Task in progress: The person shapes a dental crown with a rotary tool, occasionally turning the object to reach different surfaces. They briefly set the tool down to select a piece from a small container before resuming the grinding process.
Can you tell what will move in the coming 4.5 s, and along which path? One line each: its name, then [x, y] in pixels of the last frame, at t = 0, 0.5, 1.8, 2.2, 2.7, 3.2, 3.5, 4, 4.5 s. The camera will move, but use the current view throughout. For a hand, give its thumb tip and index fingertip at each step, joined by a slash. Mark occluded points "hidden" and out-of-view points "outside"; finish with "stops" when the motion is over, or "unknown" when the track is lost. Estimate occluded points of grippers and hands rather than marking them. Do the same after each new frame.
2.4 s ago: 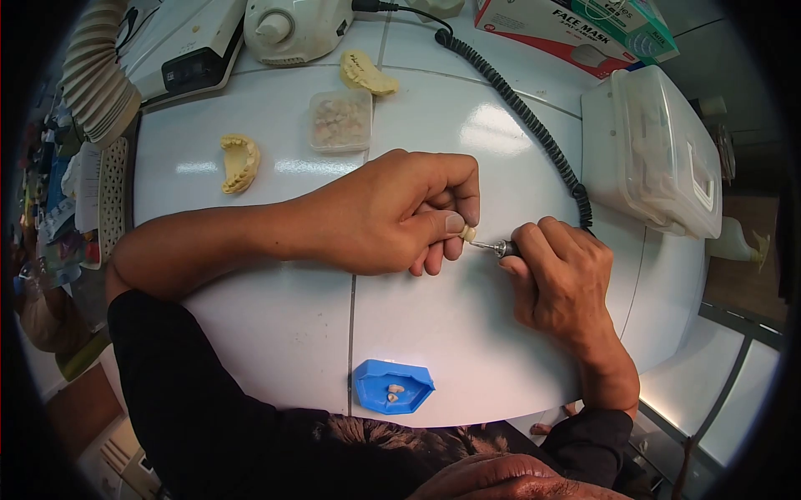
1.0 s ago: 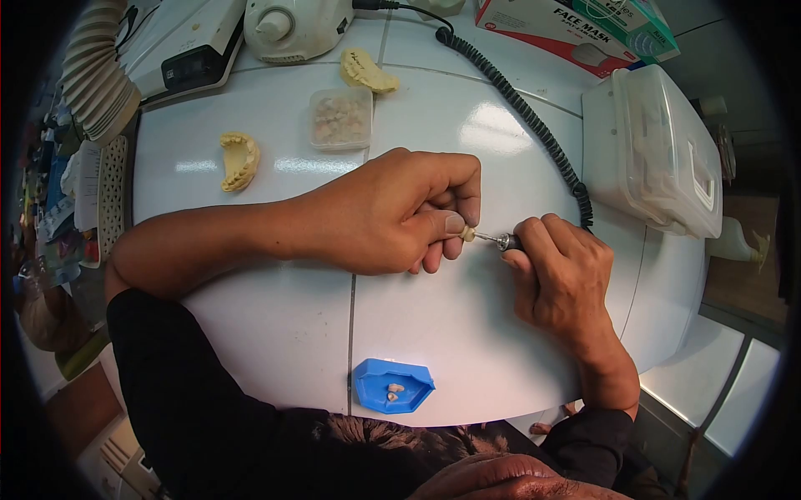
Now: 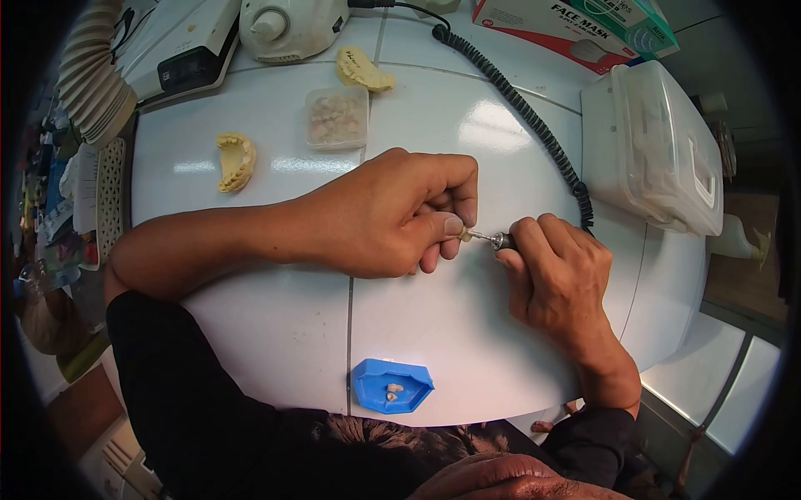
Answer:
small ivory dental crown: [464, 235] [466, 230] [474, 222] [475, 231] [472, 234] [466, 236] stops
left hand: [456, 223]/[457, 226] [461, 220]/[462, 222] [464, 234]/[478, 223] [463, 246]/[478, 229] [457, 250]/[472, 232] [452, 248]/[466, 230] stops
right hand: [496, 245]/[528, 251] [495, 250]/[526, 251] [511, 257]/[538, 254] [511, 253]/[538, 253] [501, 254]/[533, 251] [498, 253]/[530, 250] [496, 253]/[528, 251] stops

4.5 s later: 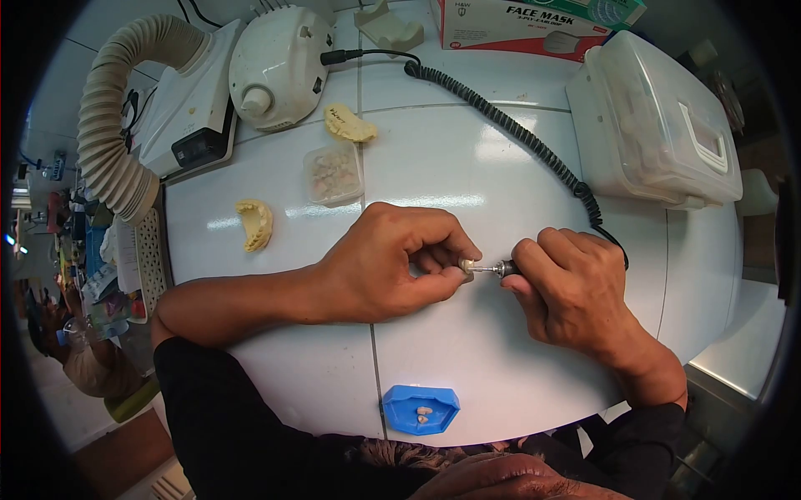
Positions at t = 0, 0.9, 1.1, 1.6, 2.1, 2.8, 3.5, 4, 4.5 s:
right hand: [501, 279]/[529, 268] [502, 275]/[534, 268] [508, 264]/[541, 262] [508, 271]/[538, 267] [507, 275]/[540, 273] stops

